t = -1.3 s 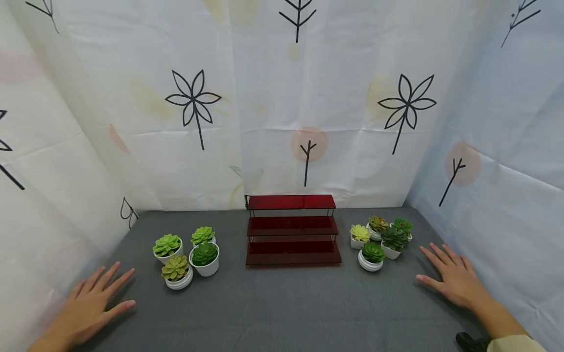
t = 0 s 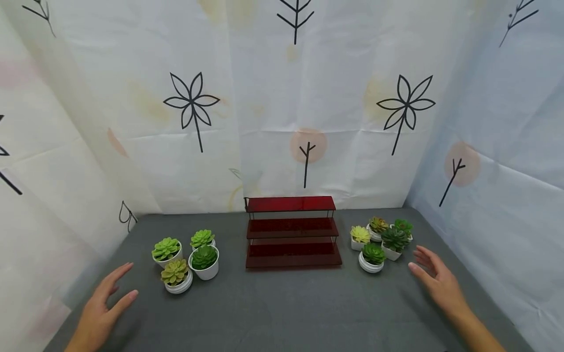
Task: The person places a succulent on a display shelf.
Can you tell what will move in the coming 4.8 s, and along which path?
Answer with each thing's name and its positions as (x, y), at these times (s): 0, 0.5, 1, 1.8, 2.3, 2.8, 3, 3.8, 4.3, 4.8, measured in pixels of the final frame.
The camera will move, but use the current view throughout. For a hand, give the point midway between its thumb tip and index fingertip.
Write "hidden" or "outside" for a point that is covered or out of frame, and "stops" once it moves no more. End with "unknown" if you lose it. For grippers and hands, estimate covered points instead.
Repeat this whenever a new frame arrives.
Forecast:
green succulent in round ribbed white pot: (372, 259) (372, 259) (372, 259) (372, 259) (371, 258) (370, 259) (369, 259) (362, 258) (353, 253) (343, 237)
left hand: (132, 275) (146, 276) (170, 275) (215, 270) (230, 264) (243, 255) (245, 251) (251, 246) stops
right hand: (414, 255) (409, 260) (390, 262) (376, 259) (375, 259) (374, 261) (372, 262) (363, 258) (354, 253) (343, 236)

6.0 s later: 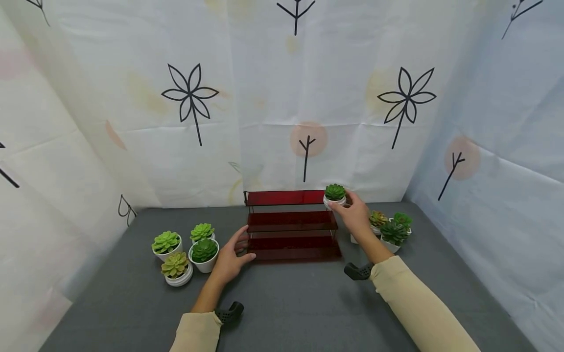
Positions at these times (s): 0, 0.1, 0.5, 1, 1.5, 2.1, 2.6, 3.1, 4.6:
green succulent in round ribbed white pot: (335, 197) (332, 196) (329, 191) (323, 190) (315, 189) (303, 189) (295, 188) stops
right hand: (337, 196) (335, 194) (330, 191) (323, 190) (316, 190) (305, 190) (298, 188) (296, 189) (325, 217)

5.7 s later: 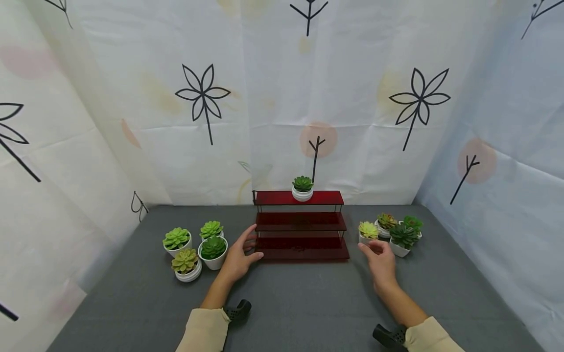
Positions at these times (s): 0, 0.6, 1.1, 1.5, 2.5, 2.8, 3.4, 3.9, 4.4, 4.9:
pale yellow-green succulent in square white pot: (368, 233) (368, 232) (368, 231) (369, 231) (367, 229) (366, 220) (363, 207) (361, 198) (350, 194) (343, 192)
right hand: (365, 245) (372, 240) (373, 237) (371, 234) (371, 231) (369, 223) (366, 209) (363, 200) (352, 196) (346, 194)

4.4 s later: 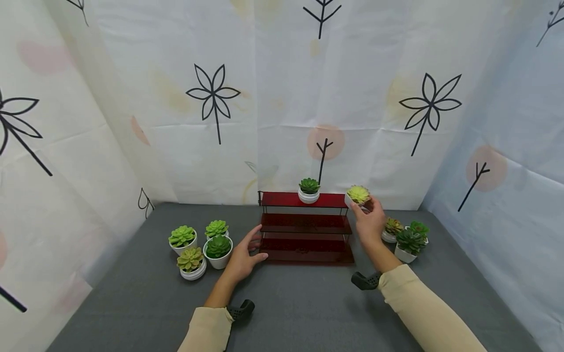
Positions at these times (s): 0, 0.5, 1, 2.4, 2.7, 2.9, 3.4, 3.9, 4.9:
pale yellow-green succulent in square white pot: (357, 198) (350, 196) (344, 195) (338, 193) stops
right hand: (359, 199) (353, 197) (348, 196) (343, 194) (344, 194) (345, 193) (351, 201) (361, 204) (407, 216)

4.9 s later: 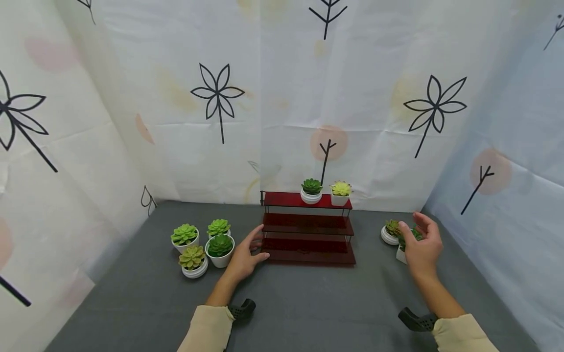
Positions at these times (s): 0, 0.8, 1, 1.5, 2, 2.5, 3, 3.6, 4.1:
dark green succulent in square white pot: (405, 248) (405, 248) (405, 248) (405, 248) (410, 247) (408, 249) (407, 250) (395, 247) (384, 239)
right hand: (410, 219) (433, 244) (435, 249) (426, 253) (420, 252) (417, 254) (415, 256) (401, 253) (390, 245)

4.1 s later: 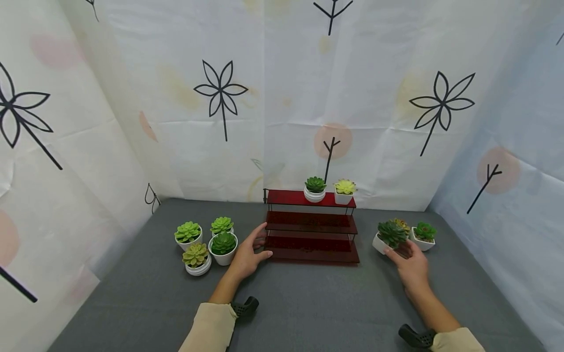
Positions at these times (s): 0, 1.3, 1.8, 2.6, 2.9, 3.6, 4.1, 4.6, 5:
dark green succulent in square white pot: (389, 238) (357, 220) (346, 219) (326, 217) (321, 217) (317, 215) stops
right hand: (395, 244) (363, 225) (352, 223) (334, 222) (327, 223) (323, 222) (322, 223) (340, 223) (363, 225)

